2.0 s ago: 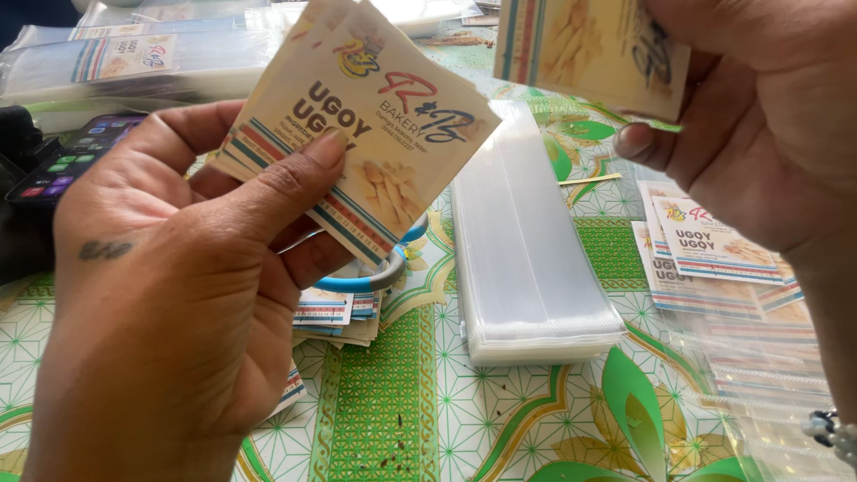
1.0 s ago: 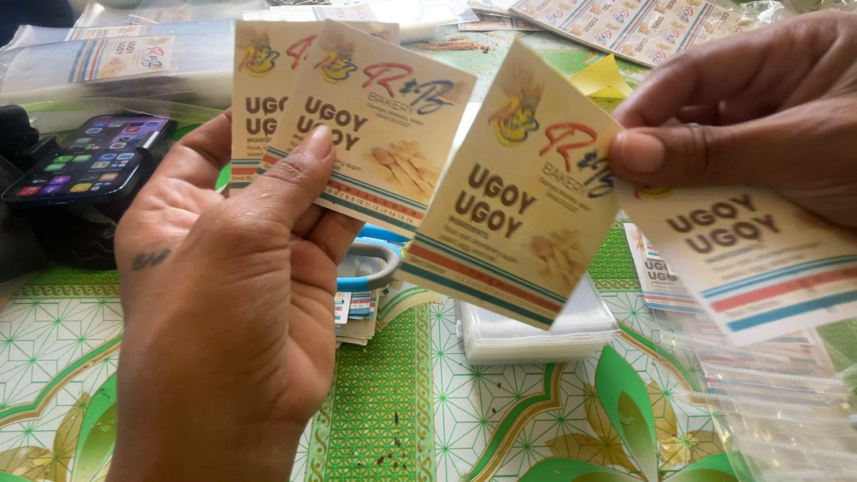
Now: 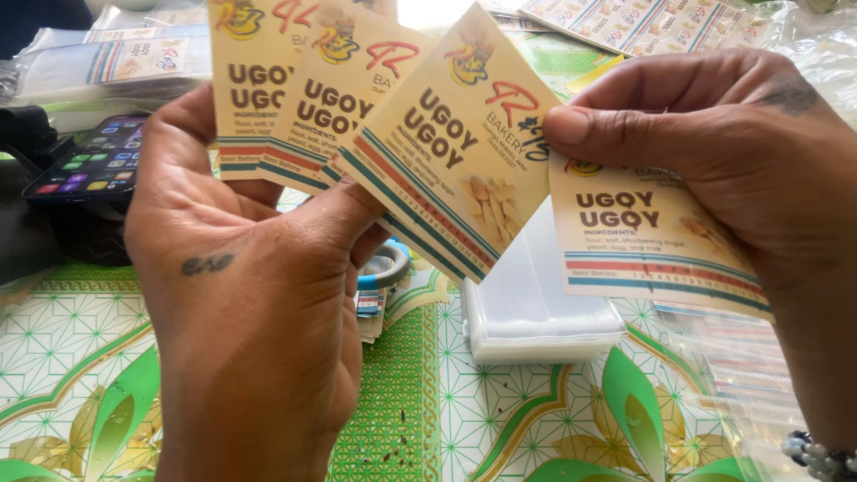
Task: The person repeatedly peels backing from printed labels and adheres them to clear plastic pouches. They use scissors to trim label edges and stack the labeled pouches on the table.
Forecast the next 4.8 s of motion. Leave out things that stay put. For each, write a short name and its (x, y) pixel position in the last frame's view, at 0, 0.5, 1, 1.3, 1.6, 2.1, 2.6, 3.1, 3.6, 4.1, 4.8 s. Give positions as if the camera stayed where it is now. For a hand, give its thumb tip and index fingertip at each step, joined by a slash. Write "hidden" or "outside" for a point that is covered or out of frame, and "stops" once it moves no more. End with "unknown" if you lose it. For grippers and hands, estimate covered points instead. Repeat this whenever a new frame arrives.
stack of printed bakery labels: (321, 91) (432, 141) (464, 155) (530, 210) (464, 136) (582, 128) (565, 178) (569, 182) (570, 180) (568, 181) (657, 101)
printed bakery label: (453, 141) (480, 176) (497, 169) hidden hidden hidden hidden hidden hidden hidden hidden
printed bakery label: (649, 228) (644, 239) (647, 220) (559, 230) (468, 143) hidden hidden hidden hidden hidden hidden
left hand: (375, 150)/(265, 77) (371, 113)/(384, 89) (456, 181)/(437, 137) (514, 191)/(513, 169) (461, 187)/(439, 153) (508, 163)/(519, 99) (535, 188)/(511, 136) (520, 198)/(523, 158) (522, 201)/(523, 173) (520, 208)/(521, 177) (575, 130)/(564, 68)
right hand: (568, 125)/(564, 126) (550, 152)/(576, 152) (560, 124)/(581, 112) (487, 132)/(579, 79) (555, 108)/(524, 102) (594, 136)/(598, 86) (596, 218)/(578, 120) (595, 208)/(597, 123) (601, 212)/(626, 109) (597, 212)/(631, 116) (687, 135)/(717, 41)

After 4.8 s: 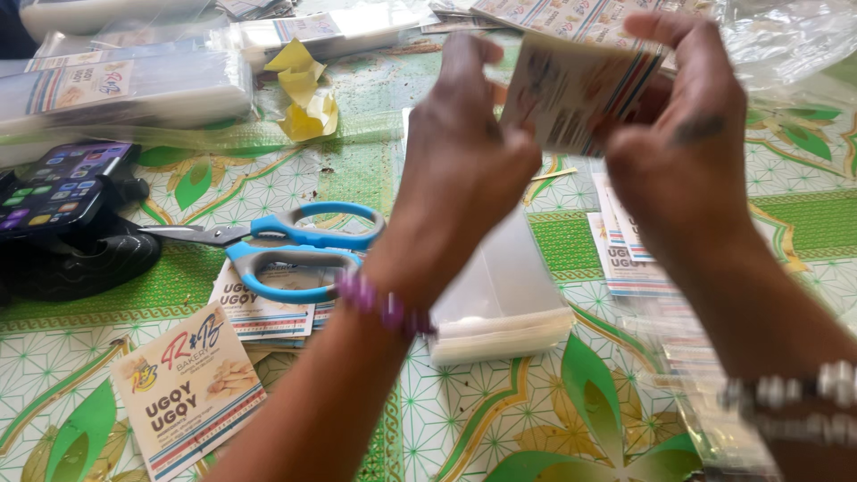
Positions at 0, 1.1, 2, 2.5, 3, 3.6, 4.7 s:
stack of printed bakery labels: (583, 96) (469, 9) (85, 84) (110, 88) (277, 56) (470, 19) (476, 19)
blue and gray scissors: (261, 241) (261, 241) (259, 243) (418, 148) (653, 196) (592, 159) (594, 156)
left hand: (509, 130)/(493, 70) outside (66, 106)/(60, 66) (84, 86)/(77, 57) outside outside outside
right hand: (614, 127)/(630, 34) outside (286, 250)/(295, 218) (452, 183)/(441, 165) (670, 269)/(609, 306) (723, 189)/(588, 239) (751, 181)/(579, 248)

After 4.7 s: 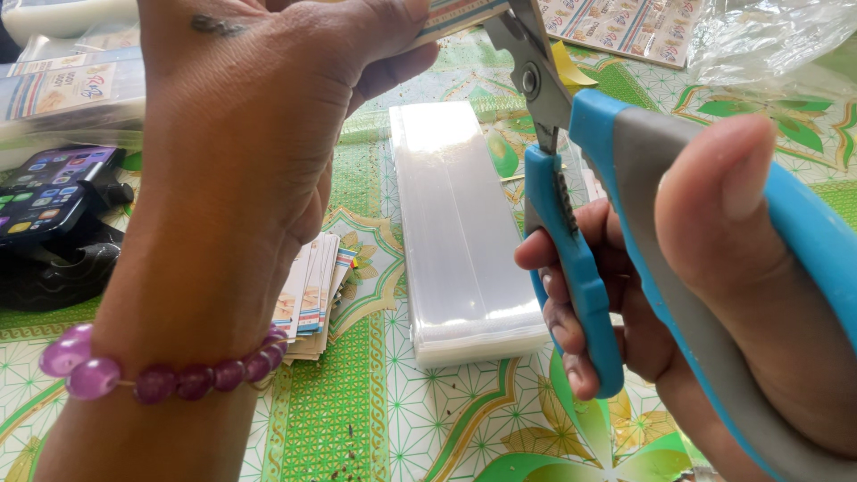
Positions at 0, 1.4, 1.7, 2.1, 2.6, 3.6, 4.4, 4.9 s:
stack of printed bakery labels: (455, 13) (414, 34) (418, 38) (419, 39) (503, 32) (506, 37) (447, 113) (521, 127)
blue and gray scissors: (578, 150) (573, 178) (573, 186) (574, 194) (619, 166) (578, 84) (525, 123) (525, 123)
left hand: outside (430, 38)/outside (435, 48)/outside (441, 43)/outside (524, 44)/outside (501, 48)/(498, 14) (469, 131)/(452, 89) (556, 155)/(507, 101)
right hand: (734, 173)/(569, 243) (718, 214)/(589, 263) (684, 219)/(581, 280) (638, 218)/(585, 288) (717, 176)/(595, 277) (583, 36)/(571, 141) (546, 63)/(533, 98) (582, 133)/(581, 131)

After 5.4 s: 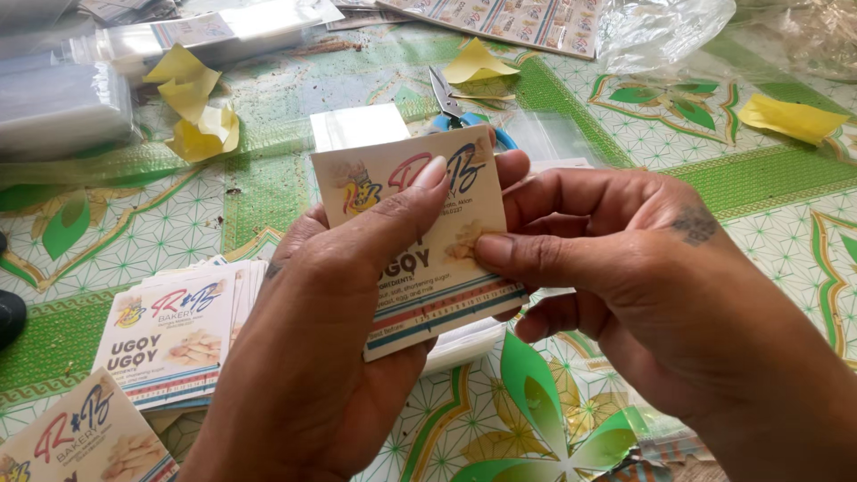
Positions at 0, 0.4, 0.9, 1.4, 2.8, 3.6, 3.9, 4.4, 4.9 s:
stack of printed bakery labels: (422, 241) (348, 259) (380, 262) (375, 266) outside outside stops
printed bakery label: hidden hidden hidden hidden (148, 449) (211, 369) (304, 304) (354, 282) (363, 281)
left hand: (432, 174)/(485, 165) (360, 189)/(403, 175) (394, 205)/(414, 203) (392, 213)/(422, 209) outside/(4, 442) (2, 321)/(81, 286) (282, 258)/(325, 241) (371, 240)/(415, 218) (400, 278)/(430, 256)
right hand: (505, 240)/(497, 230) (462, 251)/(480, 255) (460, 224)/(478, 203) (441, 225)/(459, 214) (170, 392)/(193, 372) (283, 318)/(285, 314) (384, 252)/(417, 246) (525, 166)/(490, 183) (519, 196)/(504, 200)

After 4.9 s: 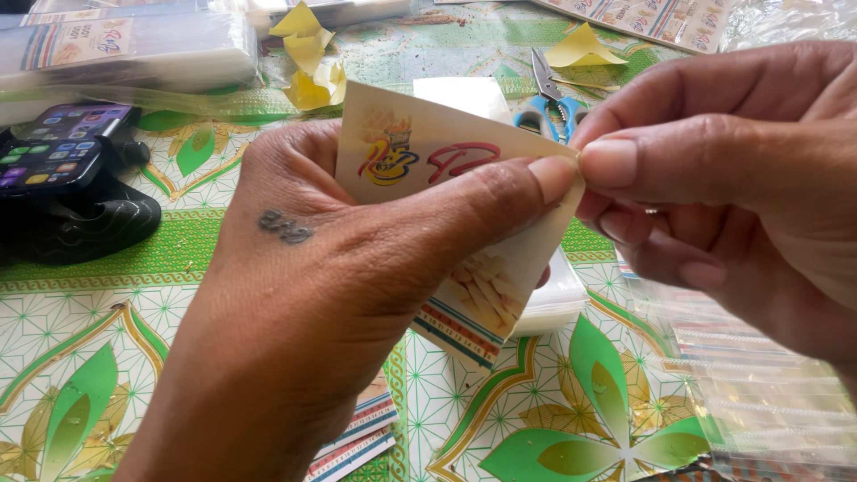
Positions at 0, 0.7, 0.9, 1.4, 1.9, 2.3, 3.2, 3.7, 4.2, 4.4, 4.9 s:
printed bakery label: (462, 214) (439, 202) (461, 173) (517, 132) (429, 95) (389, 107) (470, 64) (506, 94) (499, 112) (494, 129) (486, 151)
yellow backing paper: hidden hidden hidden (586, 101) (619, 98) outside (584, 34) stops
left hand: (536, 182)/(547, 182) (503, 152)/(469, 129) (491, 151)/(447, 136) (390, 45)/(406, 82) (304, 15)/(307, 62) (303, 65)/(325, 84) (400, 52)/(398, 70) (456, 124)/(447, 153) (458, 138)/(444, 165) (453, 159)/(435, 167) (454, 183)/(427, 184)
right hand: (618, 154)/(599, 159) (575, 141)/(561, 145) (561, 132)/(562, 133) (637, 79)/(539, 92) (618, 83)/(599, 107) (573, 19)/(589, 8) (557, 81)/(569, 73) (579, 127)/(579, 129) (572, 135)/(565, 143) (549, 156)/(555, 157) (533, 172)/(539, 175)

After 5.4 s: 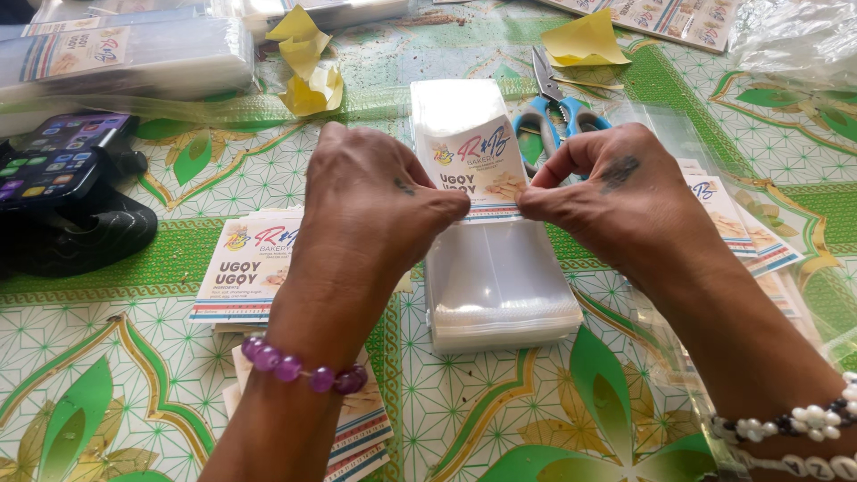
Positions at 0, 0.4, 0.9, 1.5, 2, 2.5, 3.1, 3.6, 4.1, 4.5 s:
printed bakery label: (475, 171) (479, 182) (482, 186) (678, 190) (701, 218) (701, 218) (701, 218) (701, 218) (701, 218) hidden
clear plastic pouch: (489, 230) (489, 230) (488, 208) (687, 211) (708, 239) stops
printed bakery label: (348, 402) (348, 402) (348, 402) (348, 402) (311, 376) (384, 245) (415, 267) (424, 255) (457, 193) (489, 252)
left hand: (466, 204)/(425, 200) (464, 221)/(443, 179) (461, 250)/(420, 145) (344, 273)/(297, 260) (339, 299)/(327, 294) (429, 140)/(454, 136) (486, 178)/(515, 178) (504, 201)/(500, 204) (513, 151)/(480, 148) (510, 160)/(501, 180)
right hand: (523, 201)/(543, 193) (518, 211)/(521, 167) (512, 212)/(544, 225) (710, 199)/(760, 174) (450, 252)/(455, 239) (484, 223)/(485, 224) (581, 146)/(546, 149) (563, 187)/(548, 175) (553, 136)/(555, 137) (551, 152)/(548, 157)

